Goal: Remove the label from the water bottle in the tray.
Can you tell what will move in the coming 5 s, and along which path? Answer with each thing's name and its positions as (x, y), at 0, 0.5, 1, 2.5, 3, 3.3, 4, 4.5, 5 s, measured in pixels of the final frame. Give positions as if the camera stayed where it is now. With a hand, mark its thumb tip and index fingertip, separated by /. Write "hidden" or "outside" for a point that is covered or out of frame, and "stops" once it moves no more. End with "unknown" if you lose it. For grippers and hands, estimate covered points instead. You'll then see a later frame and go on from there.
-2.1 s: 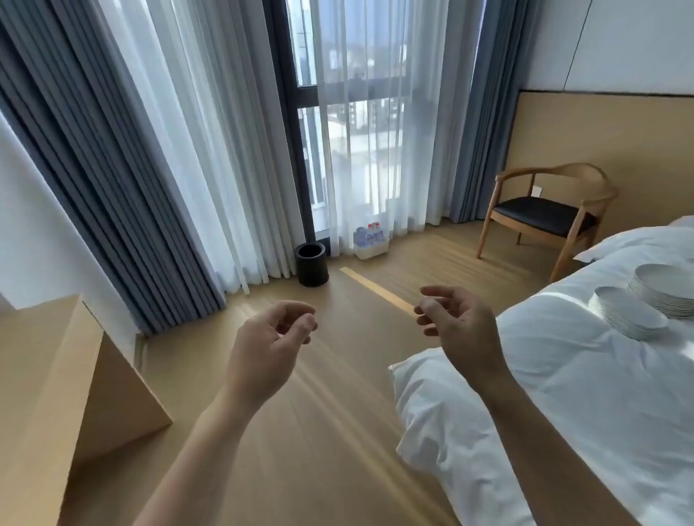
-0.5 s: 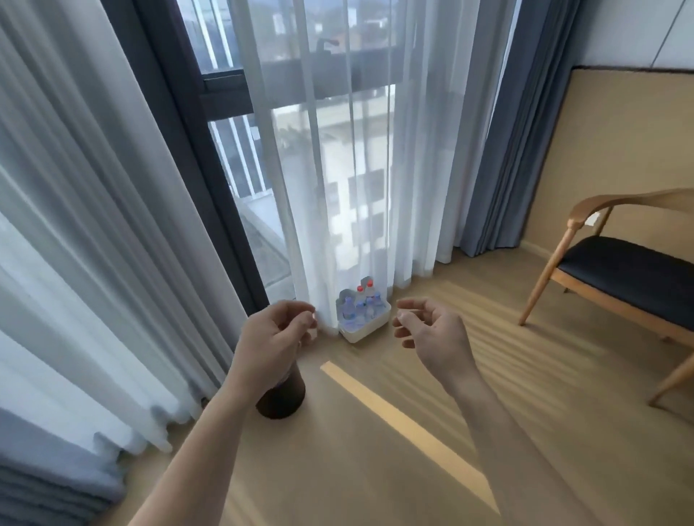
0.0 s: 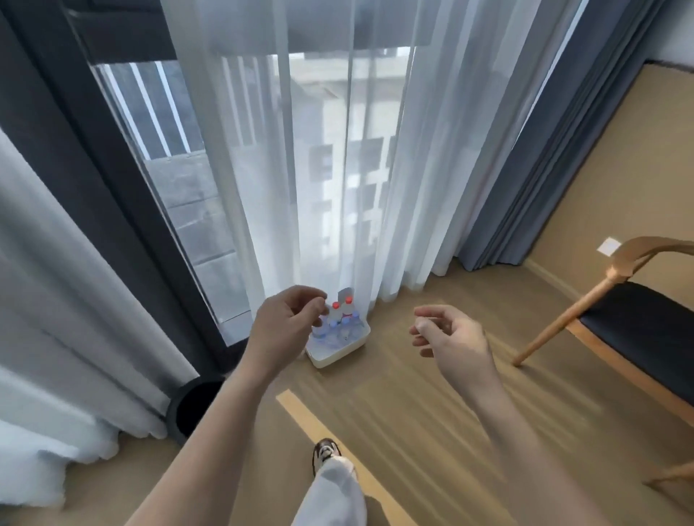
large blue-capped water bottle: (321, 330) (321, 330) (321, 330) (340, 295) (349, 293) (348, 293) (350, 288) (346, 292) (343, 300)
colorful blue bottle label: hidden hidden hidden (344, 293) (350, 291) (350, 292) (315, 326) (315, 336) (331, 317)
left hand: (320, 299)/(332, 298) (335, 205)/(341, 203) (333, 258)/(337, 256) (324, 285)/(328, 284) (339, 292)/(341, 290) (343, 294)/(341, 290) (308, 320)/(307, 320) (308, 331)/(308, 331) (344, 298)/(340, 290)
right hand: (422, 321)/(412, 313) (385, 218)/(378, 212) (359, 259)/(355, 257) (345, 284)/(333, 288) (352, 279)/(343, 283) (347, 277)/(338, 279) (347, 283)/(345, 276) (342, 291)/(339, 282) (337, 305)/(331, 288)

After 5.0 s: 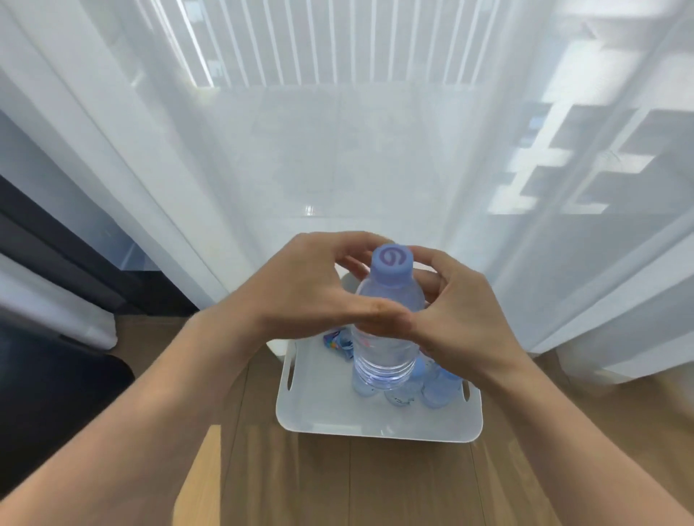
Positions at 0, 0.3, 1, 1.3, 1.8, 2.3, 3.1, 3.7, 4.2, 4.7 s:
large blue-capped water bottle: (387, 320) (334, 334) (325, 357) (331, 360) stops
red-capped water bottle: (394, 325) (394, 325) (394, 325) (394, 325) (388, 311) (401, 252) (463, 253) (446, 259) (408, 281) (398, 322)
red and white bottle label: (390, 346) (390, 346) (390, 346) (390, 346) (393, 340) (360, 277) (308, 286) (338, 321) stops
left hand: (410, 312)/(415, 262) (344, 308)/(314, 289) (319, 348)/(310, 331) (398, 328)/(384, 273) (397, 287)/(382, 276) (435, 194)/(414, 180) (298, 247)/(294, 256) (289, 295)/(303, 283) (438, 283)/(424, 248) (416, 337)/(405, 308)
right hand: (353, 323)/(389, 242) (374, 323)/(384, 254) (438, 255)/(437, 238) (460, 253)/(454, 237) (486, 281)/(476, 262) (412, 290)/(448, 217) (429, 295)/(454, 224) (413, 304)/(436, 236) (400, 305)/(434, 225) (514, 269)/(513, 235)

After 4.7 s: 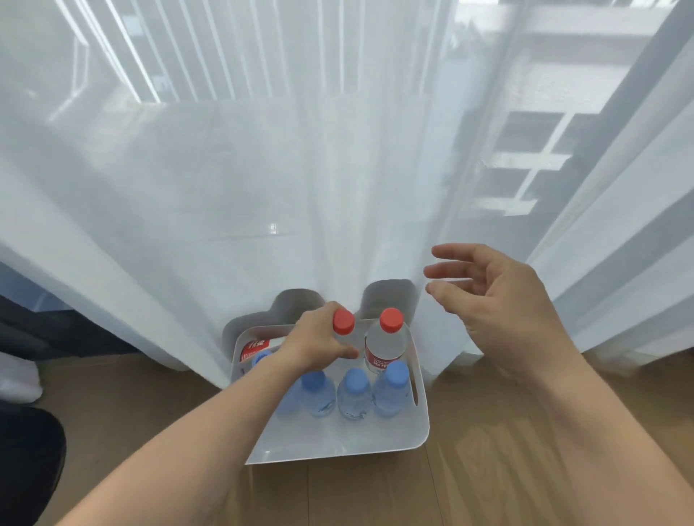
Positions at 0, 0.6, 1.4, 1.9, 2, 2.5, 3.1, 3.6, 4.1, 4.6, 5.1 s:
red-capped water bottle: (385, 342) (390, 320) (404, 302) (338, 314) (344, 294) (369, 287) (391, 265) (394, 261) (385, 280) (389, 305) (397, 339)
red and white bottle label: (382, 360) (391, 341) (388, 330) (291, 385) (301, 358) (322, 342) (250, 394) (215, 323) (252, 349) (250, 339) (228, 348)
left hand: (361, 351)/(348, 323) (393, 302)/(396, 276) (351, 277)/(358, 276) (269, 243)/(275, 208) (328, 299)/(324, 252) (335, 295)/(329, 280) (235, 409)/(241, 411) (210, 261)/(202, 257) (246, 351)/(266, 338) (236, 345)/(251, 319) (317, 387)/(332, 358)
right hand: (431, 281)/(427, 249) (425, 321)/(428, 273) (425, 279)/(388, 233) (342, 288)/(327, 240) (337, 279)/(336, 230) (350, 241)/(373, 213) (367, 220)/(403, 204) (372, 229)/(407, 209) (362, 262)/(391, 236) (370, 300)/(385, 284) (381, 354)/(386, 315)

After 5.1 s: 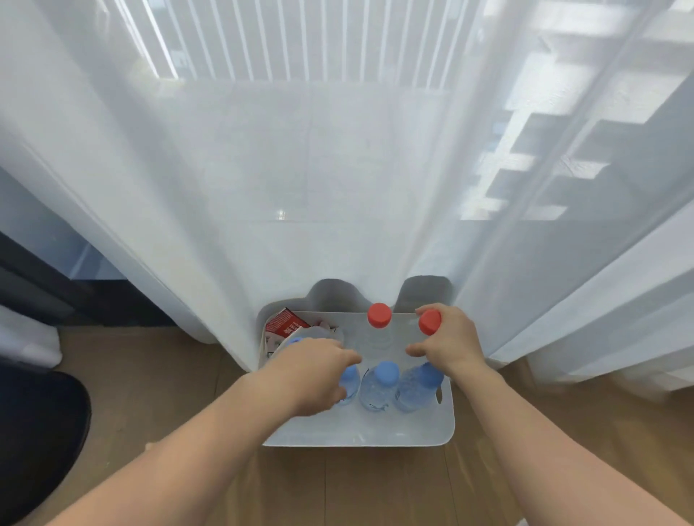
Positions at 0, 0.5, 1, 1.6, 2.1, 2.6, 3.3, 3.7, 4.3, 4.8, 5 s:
small blue-capped water bottle: (347, 383) (340, 367) (370, 314) (411, 278) (411, 274) (425, 268) (409, 304) (449, 273) (433, 292) (367, 340) (351, 335)
clear printed bottle label: hidden (341, 386) (372, 354) (417, 300) (407, 294) (442, 348) (383, 316) (325, 323) (276, 326) stops
left hand: (346, 378)/(360, 350) (339, 334)/(339, 324) (357, 244)/(363, 214) (389, 291)/(383, 270) (374, 286)/(368, 271) (415, 365)/(419, 378) (331, 301)/(337, 305) (307, 333)/(296, 334) (264, 312)/(270, 315) (304, 332)/(320, 304) (342, 364)/(353, 303)
right hand: (408, 350)/(414, 311) (412, 310)/(412, 274) (352, 279)/(347, 256) (414, 204)/(432, 219) (429, 208)/(441, 220) (425, 197)/(473, 231) (414, 240)/(422, 238) (428, 219)/(469, 225) (426, 241)/(454, 232) (323, 332)/(362, 298) (317, 326)/(344, 296)

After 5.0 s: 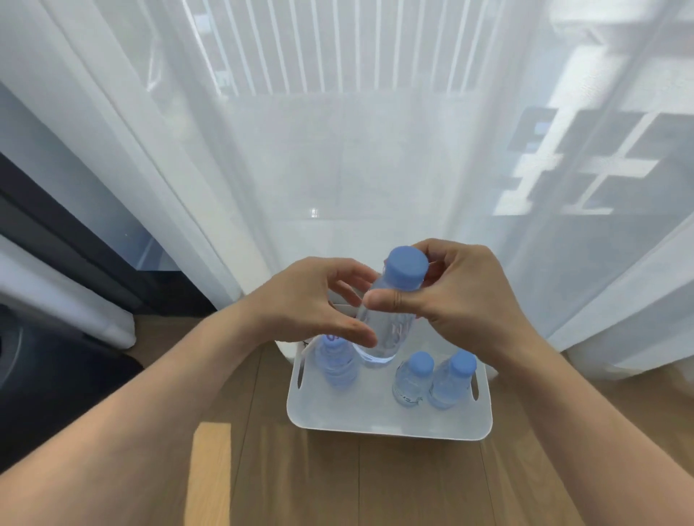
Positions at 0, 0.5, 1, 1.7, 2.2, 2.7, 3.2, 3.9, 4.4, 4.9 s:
small blue-capped water bottle: (389, 307) (380, 369) (379, 375) (373, 378) stops
small blue-capped water bottle: (413, 380) (413, 380) (419, 370) (464, 276) (515, 257) (518, 266) (439, 321) (412, 387) (406, 395) (406, 395)
clear printed bottle label: (409, 396) (409, 396) (412, 388) (443, 308) (437, 294) (343, 330) (316, 380) (326, 396) stops
small blue-capped water bottle: (451, 381) (451, 381) (451, 381) (451, 381) (451, 381) (451, 381) (451, 381) (451, 381) (447, 382) (520, 256)
clear printed bottle label: hidden hidden hidden hidden hidden hidden hidden hidden (441, 393) (484, 294)
left hand: (379, 341)/(389, 286) (385, 384)/(378, 354) (377, 379)/(378, 352) (414, 280)/(437, 268) (409, 293)/(400, 287) (336, 328)/(337, 321) (300, 368)/(310, 368) (324, 335)/(338, 327) (329, 327)/(335, 326) (445, 256)/(464, 232)
right hand: (357, 301)/(382, 275) (421, 367)/(414, 324) (432, 355)/(421, 327) (528, 211)/(490, 189) (528, 171)/(527, 152) (499, 183)/(561, 166) (405, 292)/(437, 262) (423, 372)/(410, 351) (471, 370)/(455, 350) (618, 172)/(564, 148)

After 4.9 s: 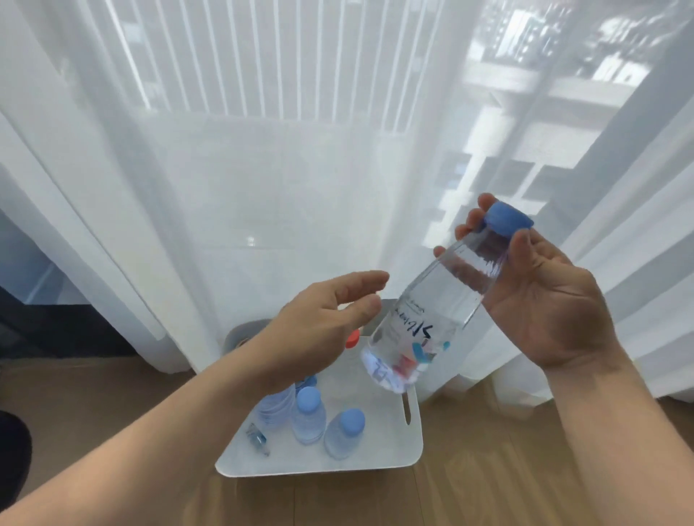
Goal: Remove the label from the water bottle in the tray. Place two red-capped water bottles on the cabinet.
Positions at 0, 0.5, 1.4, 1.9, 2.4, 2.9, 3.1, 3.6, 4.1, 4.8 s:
small blue-capped water bottle: (442, 300) (457, 309) (427, 317) (396, 367) (383, 418) (381, 428) (381, 428) (381, 428) hidden hidden
clear printed bottle label: (413, 334) (444, 345) (356, 347) (250, 457) (257, 464) hidden hidden hidden hidden hidden
left hand: (379, 296)/(395, 272) (405, 323)/(425, 309) (327, 339)/(313, 333) (245, 435)/(242, 439) (259, 373)/(247, 386) (363, 375)/(345, 337) (355, 374)/(345, 341) unknown
right hand: (514, 230)/(474, 205) (483, 210)/(442, 192) (417, 260)/(422, 234) (395, 358)/(392, 331) (402, 404)/(378, 396) (386, 375)/(407, 337) (377, 378)/(379, 329) unknown

